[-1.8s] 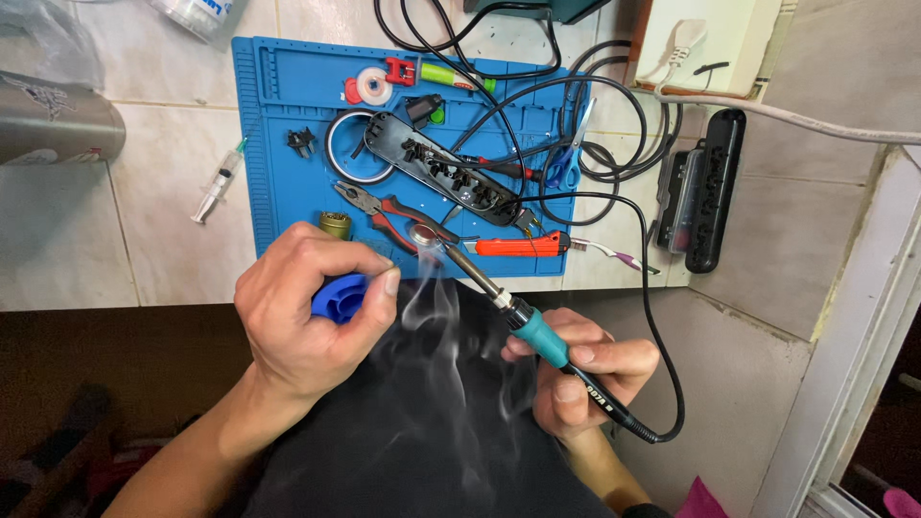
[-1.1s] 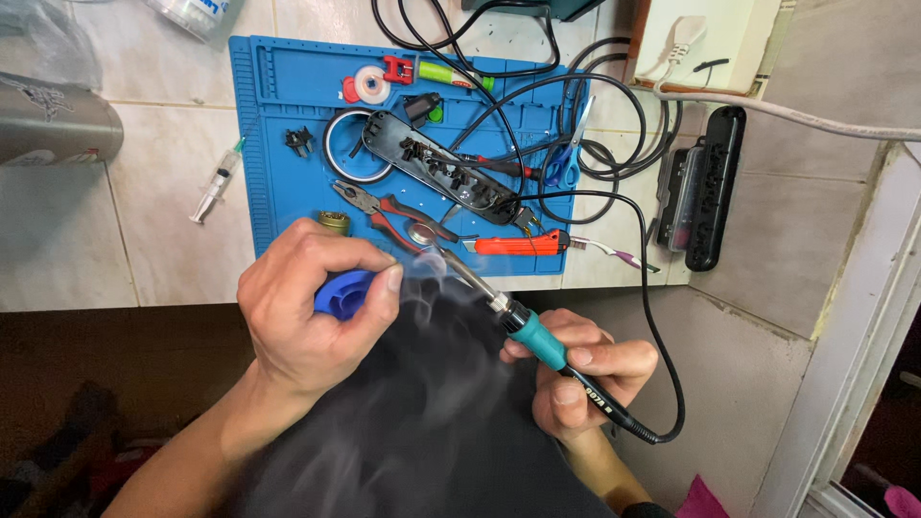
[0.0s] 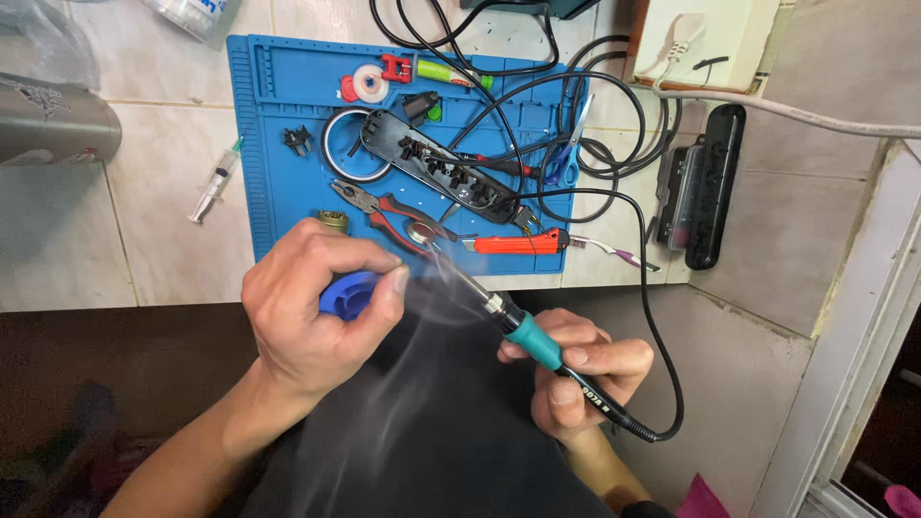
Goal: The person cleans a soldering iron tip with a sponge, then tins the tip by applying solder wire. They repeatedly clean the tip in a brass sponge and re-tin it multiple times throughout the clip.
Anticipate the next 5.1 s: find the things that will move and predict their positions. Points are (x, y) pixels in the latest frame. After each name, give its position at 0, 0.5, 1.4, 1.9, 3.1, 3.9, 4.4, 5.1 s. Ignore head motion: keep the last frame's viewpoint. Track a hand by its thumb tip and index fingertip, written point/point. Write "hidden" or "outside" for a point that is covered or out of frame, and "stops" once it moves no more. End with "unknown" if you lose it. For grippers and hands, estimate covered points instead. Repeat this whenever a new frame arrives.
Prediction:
soldering iron with teal grip: (534, 342) (559, 328) (586, 285) (585, 291) (583, 305) (577, 297) (491, 315) (447, 318)
blue solder wire spool: (350, 296) (342, 293) (368, 311) (385, 314) (391, 305) (355, 283) (288, 272) (296, 238)
left hand: (396, 258)/(383, 267) (391, 258)/(375, 263) (418, 281)/(408, 287) (439, 285)/(426, 291) (445, 272)/(428, 281) (411, 258)/(390, 261) (314, 251)/(306, 253) (336, 232)/(298, 194)
right hand: (561, 381)/(577, 360) (593, 362)/(598, 333) (628, 269)/(603, 296) (626, 273)/(604, 297) (623, 305)/(610, 310) (611, 305)/(610, 302) (507, 339)/(524, 323) (455, 342)/(474, 339)

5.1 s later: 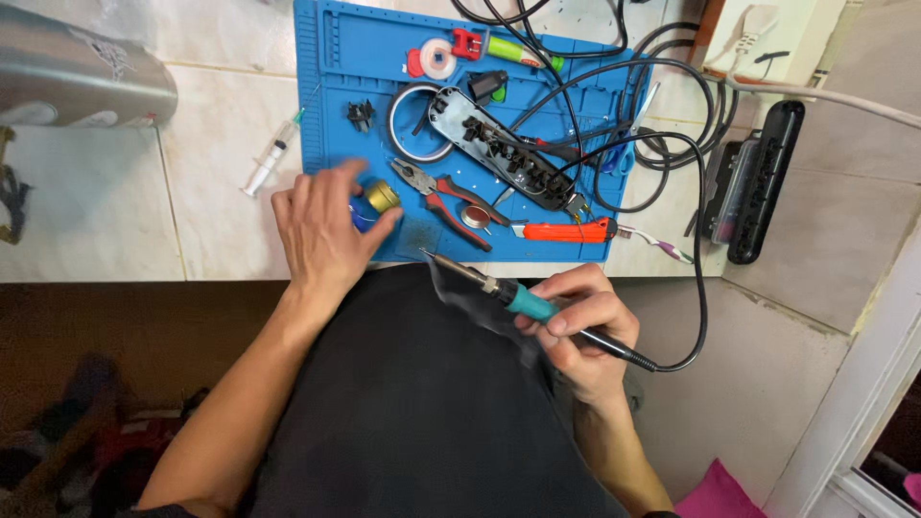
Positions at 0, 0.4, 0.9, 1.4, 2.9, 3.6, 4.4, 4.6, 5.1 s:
soldering iron with teal grip: (531, 305) (558, 288) (514, 295) (535, 283) (551, 289) (540, 294) (583, 287) (619, 297) (609, 314)
brass wool tip cleaner cup: (380, 197) (404, 233) (420, 252) (434, 250) (434, 260) (445, 248) (459, 243) (443, 243) (457, 269)
left hand: (396, 212)/(364, 172) (405, 257)/(405, 203) (402, 256)/(436, 217) (441, 267)/(461, 216) (428, 224)/(463, 254) (446, 241)/(477, 231) (451, 256)/(476, 212) (419, 227)/(469, 208) (437, 260)/(488, 238)
right hand: (541, 329)/(558, 327) (590, 319)/(599, 299) (530, 324)/(543, 307) (550, 300)/(568, 278) (559, 305)/(565, 285) (537, 314)/(548, 292) (617, 305)/(608, 285) (656, 311)/(638, 286) (646, 330)/(634, 307)

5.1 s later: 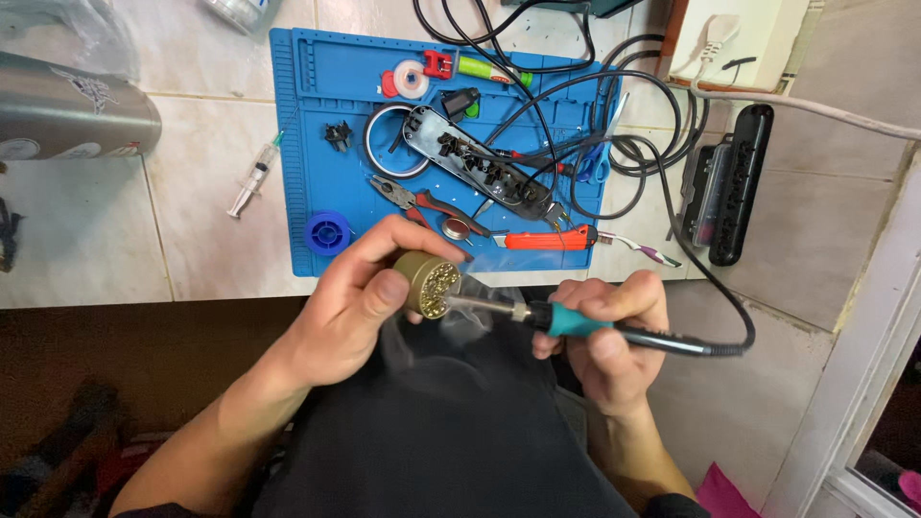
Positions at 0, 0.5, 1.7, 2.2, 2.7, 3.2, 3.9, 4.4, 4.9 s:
soldering iron with teal grip: (573, 322) (545, 319) (524, 323) (541, 266) (536, 286) (511, 310) (565, 271) (607, 302) (549, 318)
brass wool tip cleaner cup: (429, 283) (435, 266) (430, 277) (443, 234) (436, 250) (417, 252) (456, 235) (429, 262) (438, 280)
left hand: (397, 276)/(454, 253) (435, 289)/(447, 249) (422, 227)/(458, 273) (449, 258)/(454, 233) (434, 269)/(433, 230) (394, 210)/(445, 236) (449, 260)/(453, 237) (390, 244)/(441, 229) (408, 242)/(464, 265)
right hand: (608, 337)/(597, 314) (556, 344)/(574, 318) (525, 346)/(532, 325) (557, 273)/(561, 258) (543, 299)/(551, 280) (514, 337)/(511, 311) (592, 281)/(590, 264) (648, 304)/(626, 286) (563, 333)/(572, 315)

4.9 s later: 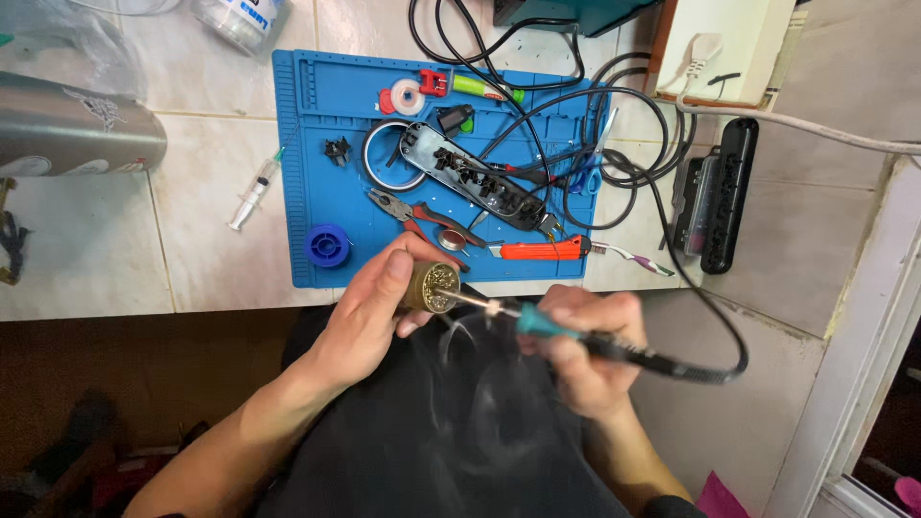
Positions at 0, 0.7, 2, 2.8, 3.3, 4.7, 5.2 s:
soldering iron with teal grip: (541, 322) (524, 315) (511, 310) (537, 276) (585, 283) (542, 364) (534, 299)
brass wool tip cleaner cup: (433, 286) (434, 272) (422, 261) (438, 249) (387, 231) (415, 314) (436, 282)
left hand: (404, 249)/(459, 272) (422, 262)/(439, 243) (408, 268)/(408, 243) (435, 271)/(428, 246) (354, 237)/(371, 213) (383, 325)/(430, 279) (442, 304)/(442, 257)
right hand: (555, 336)/(564, 320) (519, 337)/(530, 311) (508, 332)/(526, 308) (560, 284)/(558, 266) (627, 286)/(605, 268) (547, 383)/(543, 387) (559, 303)/(551, 288)

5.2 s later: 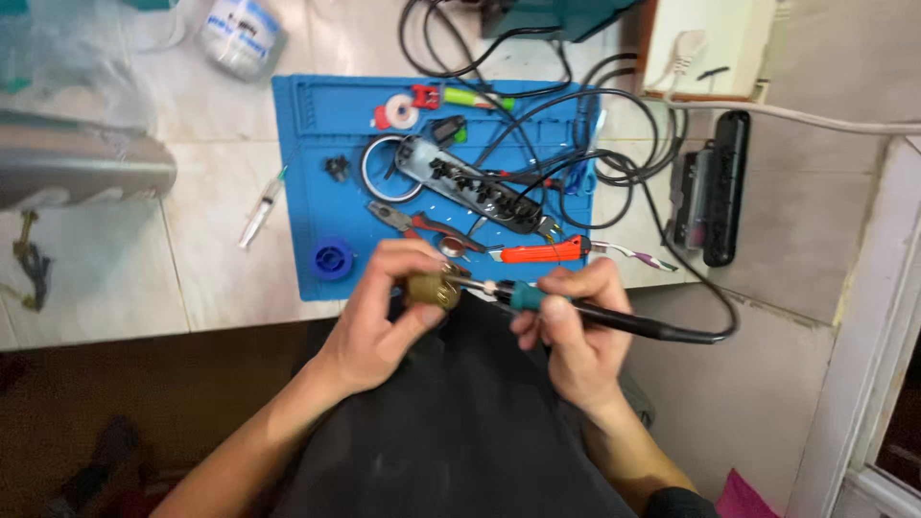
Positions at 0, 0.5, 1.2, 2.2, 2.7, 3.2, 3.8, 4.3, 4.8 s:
soldering iron with teal grip: (530, 298) (487, 321) (522, 294) (648, 294) (662, 290) (694, 319) (668, 348) (724, 364) (695, 369)
brass wool tip cleaner cup: (433, 286) (415, 288) (384, 263) (361, 228) stops
blue square sponge: (388, 263) (388, 263) (388, 263) (388, 263) (388, 263) (539, 295) (538, 292) (541, 300) (557, 307)
left hand: (439, 307)/(438, 262) (399, 281)/(443, 262) (396, 276)/(395, 240) (411, 295)/(402, 272) (407, 282)/(409, 280) (540, 342)/(542, 327) (565, 333)/(534, 300) (567, 337)/(542, 290) (589, 344)/(550, 290)
right hand: (553, 300)/(546, 287) (484, 340)/(487, 319) (549, 288)/(538, 282) (674, 290)/(657, 273) (686, 288)/(667, 275) (715, 328)/(700, 307) (680, 366)/(690, 356) (738, 380)/(745, 363) (698, 388)/(712, 393)

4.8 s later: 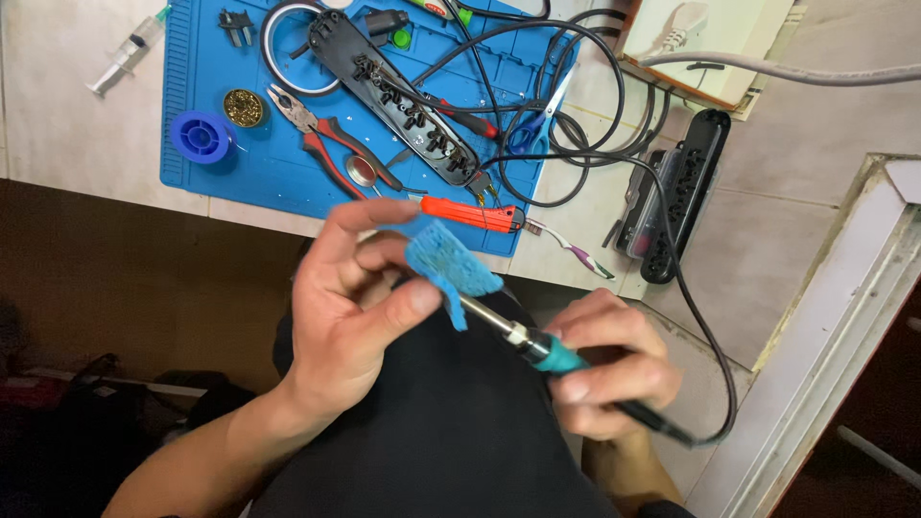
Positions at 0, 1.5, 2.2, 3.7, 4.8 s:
soldering iron with teal grip: (561, 358) (648, 342) (551, 346) (600, 347) (697, 309)
blue square sponge: (450, 266) (436, 265) (470, 247) (483, 266) (573, 230)
left hand: (434, 289)/(411, 213) (421, 292)/(420, 262) (447, 248)/(462, 244) (466, 280)/(471, 260) (554, 234)/(547, 233)
right hand: (559, 383)/(571, 390) (680, 355)/(663, 338) (537, 365)/(559, 382) (607, 374)/(630, 364) (712, 334)/(723, 324)

